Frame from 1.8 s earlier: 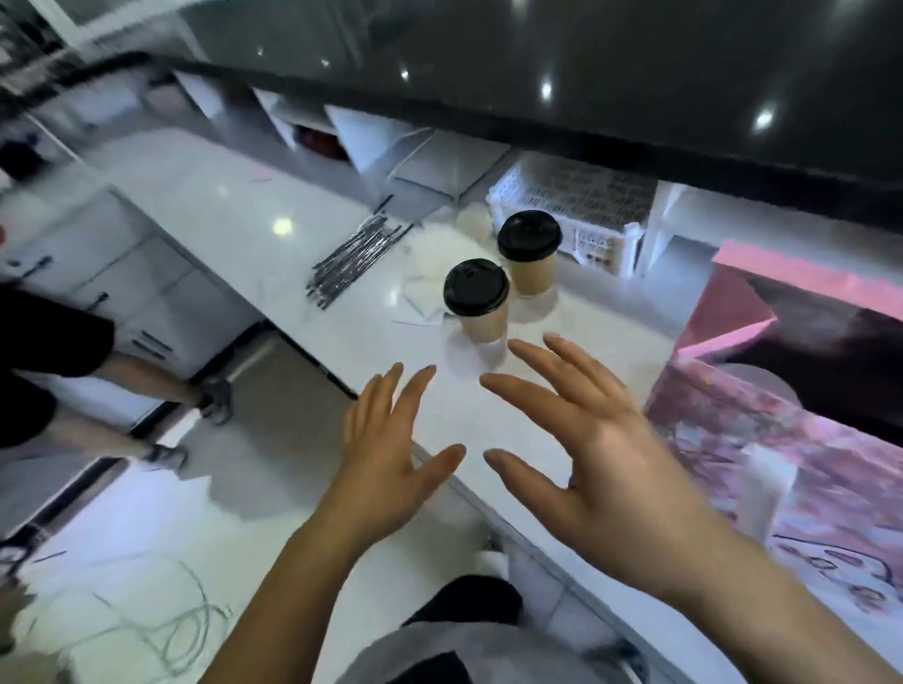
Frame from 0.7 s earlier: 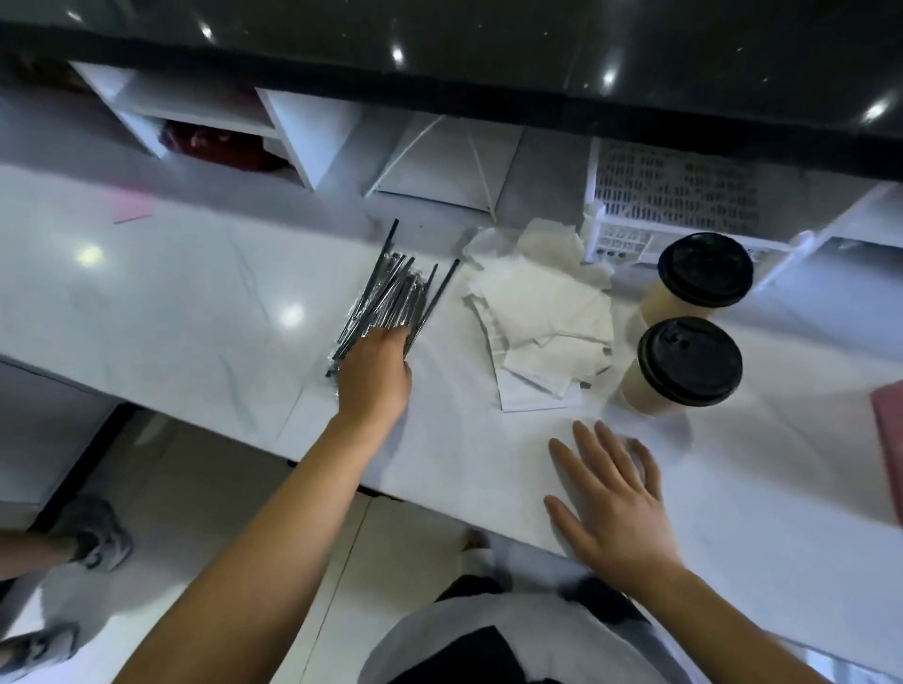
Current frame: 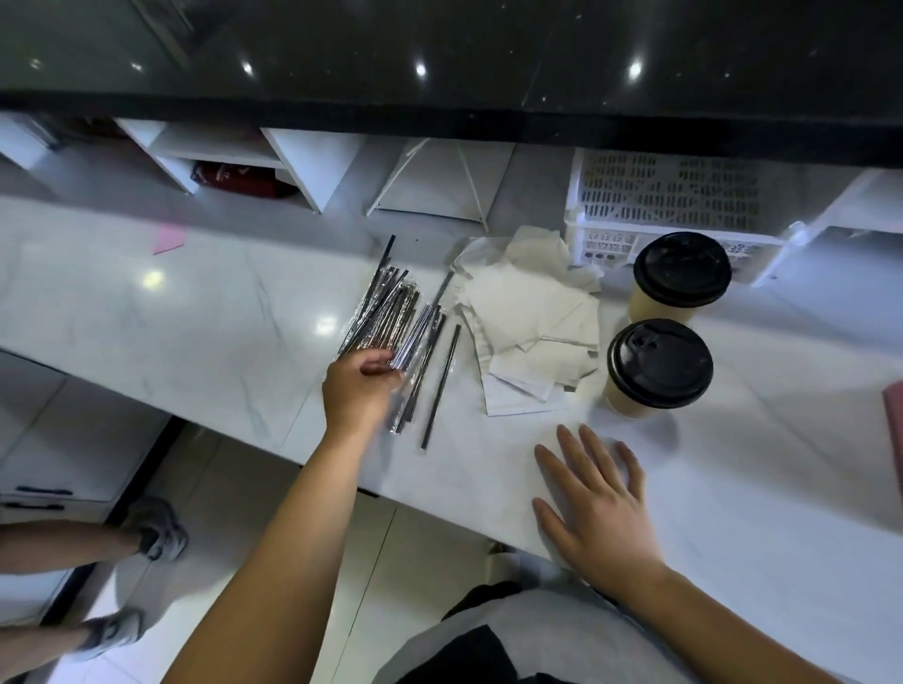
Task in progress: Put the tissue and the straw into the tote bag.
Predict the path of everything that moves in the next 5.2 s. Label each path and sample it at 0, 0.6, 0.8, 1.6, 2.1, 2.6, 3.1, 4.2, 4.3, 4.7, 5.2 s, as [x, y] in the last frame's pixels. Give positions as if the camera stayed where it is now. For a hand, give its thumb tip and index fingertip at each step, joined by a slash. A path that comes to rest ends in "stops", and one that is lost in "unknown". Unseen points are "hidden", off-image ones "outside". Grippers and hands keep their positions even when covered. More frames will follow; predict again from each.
pair of wrapped black straws: [413, 338] [592, 431] [622, 448] [702, 449] [715, 405] [693, 410] [640, 389] [673, 408] [677, 409] [688, 405] [689, 398]
white tissues: hidden hidden hidden hidden [501, 312] [493, 303] [441, 307] [658, 393] stops
left hand: [404, 378]/[397, 354] [565, 502]/[579, 454] [601, 512]/[603, 470] [673, 471]/[670, 403] [504, 347]/[488, 307] [480, 309]/[479, 285] [440, 299]/[440, 290] [510, 318]/[511, 297] [494, 302]/[486, 280] [498, 292]/[495, 281] [509, 276]/[508, 268]
right hand: [540, 504]/[542, 459] [608, 421]/[598, 393] [638, 433]/[630, 424] [703, 442]/[701, 440] [722, 401]/[719, 386] [695, 408]/[694, 397] [638, 391]/[634, 380] [676, 405]/[704, 349] [675, 414]/[743, 322] [673, 415]/[688, 385] [680, 403]/[684, 383]

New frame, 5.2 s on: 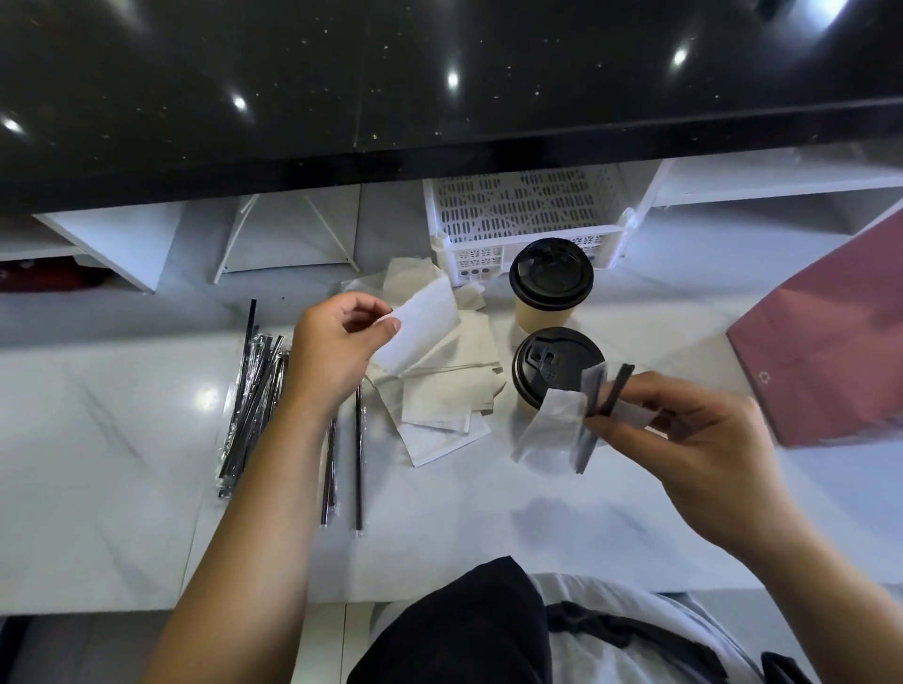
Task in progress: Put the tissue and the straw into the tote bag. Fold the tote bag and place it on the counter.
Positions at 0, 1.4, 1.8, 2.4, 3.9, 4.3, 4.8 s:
pair of wrapped black straws: [600, 417] [565, 385] [545, 420] [539, 475] outside outside outside
white tissues: [569, 423] [545, 399] [536, 432] [533, 491] outside outside outside
pink cat-print tote bag: [827, 346] [827, 346] [827, 346] [827, 346] [827, 346] [827, 346] outside
left hand: [394, 323]/[390, 317] [550, 398]/[542, 317] [543, 438]/[527, 325] [481, 443]/[508, 436] outside outside outside
right hand: [593, 423]/[591, 405] [558, 370]/[587, 307] [542, 400]/[589, 350] [545, 456]/[548, 457] outside outside outside

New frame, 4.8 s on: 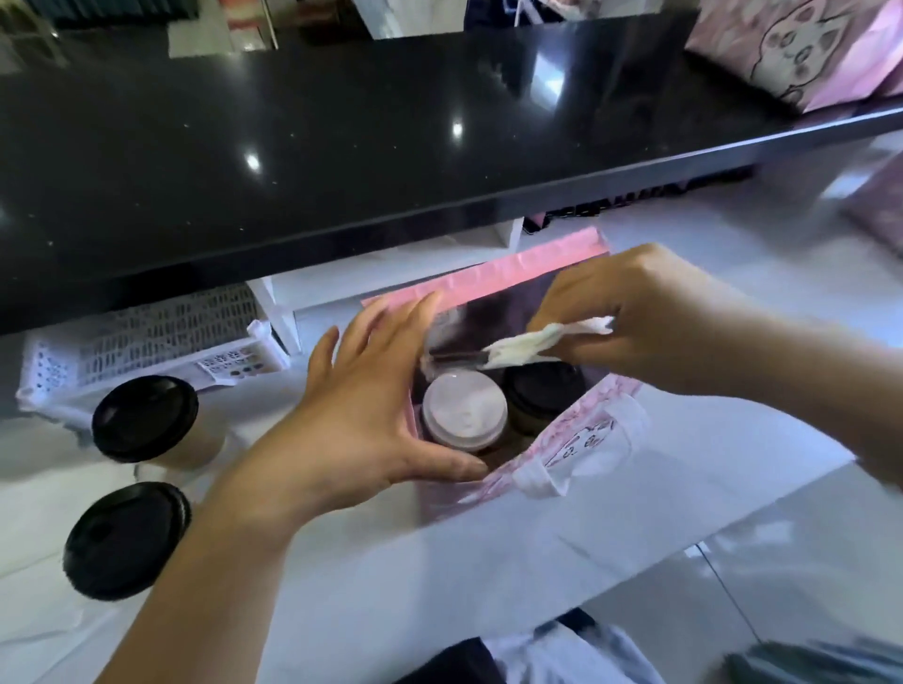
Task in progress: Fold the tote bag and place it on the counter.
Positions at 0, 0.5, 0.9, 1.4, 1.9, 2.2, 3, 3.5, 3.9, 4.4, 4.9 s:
pink cat-print tote bag: [522, 402] [508, 396] [506, 402] [496, 412] [505, 405] [532, 405] [553, 416] [563, 420] [569, 428] [576, 431] [588, 426]
left hand: [494, 477]/[453, 285] [504, 470]/[467, 292] [498, 340]/[504, 250] [557, 327]/[568, 316] [492, 340]/[506, 310] [522, 399]/[504, 352] [478, 419]/[510, 399] [496, 422]/[511, 404] [498, 427]/[519, 399] [583, 375]/[578, 362] [492, 417]/[510, 391]
right hand: [535, 344]/[523, 342] [553, 416]/[521, 390] [702, 379]/[657, 213] [648, 372]/[605, 246] [621, 321]/[629, 316] [637, 316]/[646, 316] [657, 310]/[655, 305] [663, 327]/[675, 316] [682, 335]/[663, 327] [591, 378]/[603, 374] [696, 333]/[660, 337]

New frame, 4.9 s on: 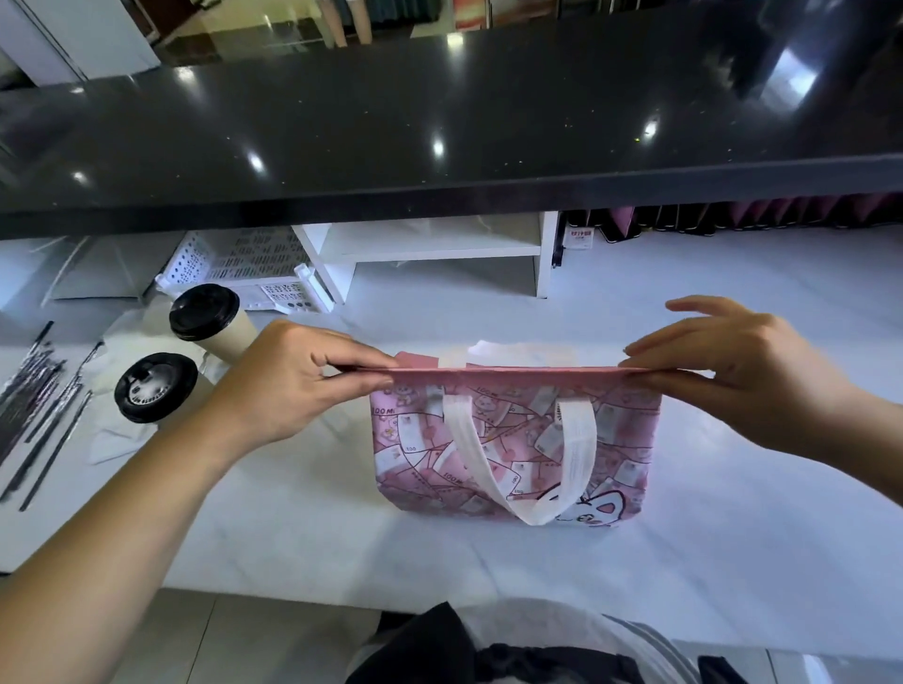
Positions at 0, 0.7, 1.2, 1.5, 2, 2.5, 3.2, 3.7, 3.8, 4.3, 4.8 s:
pink cat-print tote bag: [515, 440] [511, 436] [516, 441] [512, 443] [513, 427] [519, 430] [510, 431] [487, 209] [486, 141] [516, 42] [484, 56]
left hand: [383, 383]/[398, 362] [353, 414]/[335, 373] [381, 481]/[389, 464] [384, 490]/[390, 467] [384, 447]/[389, 432] [366, 415]/[366, 388] [374, 356]/[379, 335] [307, 38]/outside outside outside [472, 126]/outside
right hand: [638, 369]/[617, 368] [666, 432]/[666, 399] [678, 489]/[639, 456] [649, 479]/[632, 478] [655, 468]/[633, 464] [715, 464]/[699, 420] [661, 364]/[658, 357] [736, 1]/outside outside outside outside

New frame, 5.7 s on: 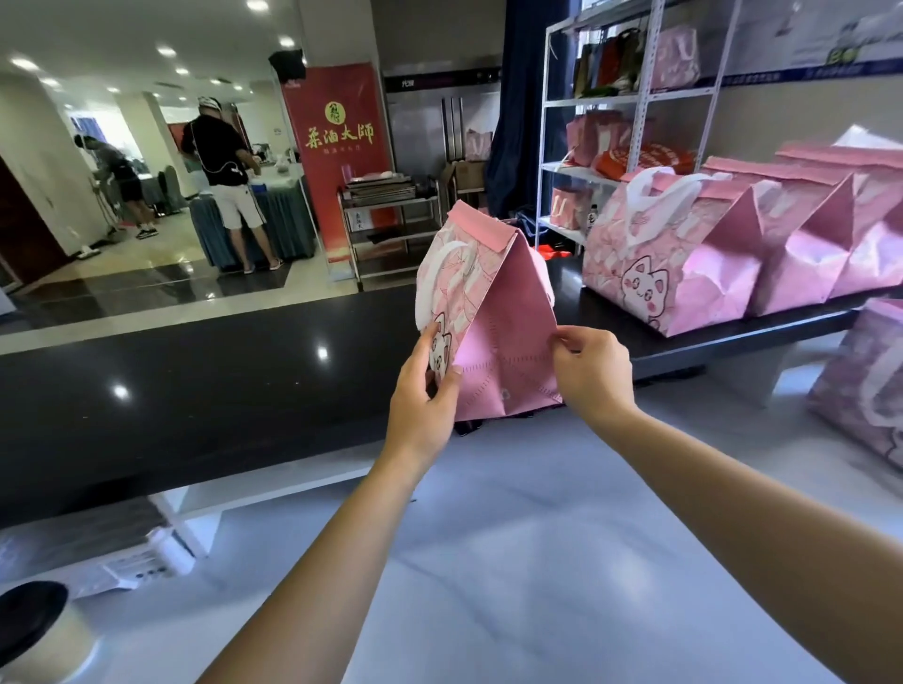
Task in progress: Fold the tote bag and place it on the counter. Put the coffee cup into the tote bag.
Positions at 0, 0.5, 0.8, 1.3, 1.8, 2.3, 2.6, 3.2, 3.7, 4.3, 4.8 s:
pink cat-print tote bag: [488, 322] [592, 281] [601, 276] [600, 273] [596, 281] stops
pink cat-print tote bag: [866, 381] [866, 381] [866, 381] [866, 381] [866, 381] [866, 381] outside outside [887, 457] outside [309, 664]
left hand: [456, 365]/[438, 318] [580, 320]/[568, 279] [593, 312]/[585, 272] [595, 308]/[579, 273] [681, 419]/[663, 363] [899, 474]/[880, 416] outside [902, 314]/outside [890, 374]/outside outside outside
right hand: [564, 346]/[554, 354] [671, 300]/[651, 305] [658, 326]/[656, 289] [637, 371]/[630, 339] [737, 408]/[733, 371] outside outside outside outside [654, 597]/[645, 593] [287, 552]/[268, 561]

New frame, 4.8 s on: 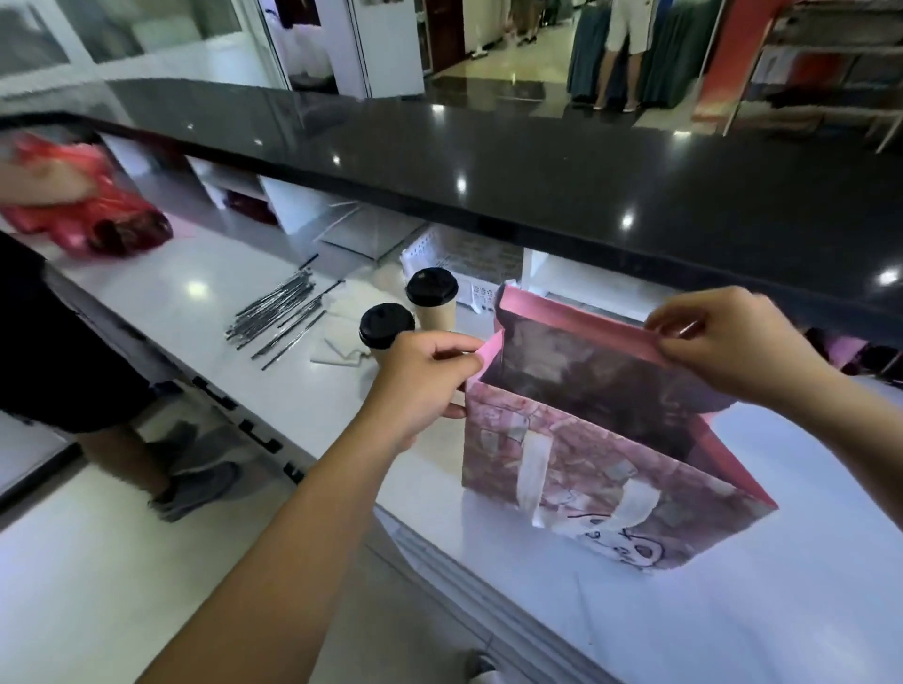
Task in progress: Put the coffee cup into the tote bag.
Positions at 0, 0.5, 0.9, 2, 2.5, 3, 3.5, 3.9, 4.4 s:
pink cat-print tote bag: [600, 437] [531, 377] [522, 396] [522, 396] [522, 396] [522, 396] [523, 388] stops
brown paper coffee cup with black lid: [433, 299] [433, 299] [441, 304] [461, 224] [541, 265] [564, 332] [519, 401] [504, 405] [486, 411]
left hand: [477, 360]/[493, 349] [420, 299]/[432, 287] [402, 260]/[410, 251] [389, 215]/[397, 136] [466, 245]/[486, 174] [421, 327]/[478, 237] [408, 347]/[470, 253] [404, 347]/[471, 250] [401, 342]/[470, 249]
right hand: [659, 345]/[643, 341] [539, 280]/[539, 276] [496, 302]/[527, 282] [366, 180]/[406, 112] [423, 195]/[461, 150] [469, 281]/[500, 227] [455, 359]/[471, 305] [461, 370]/[463, 325] [443, 381]/[456, 350]

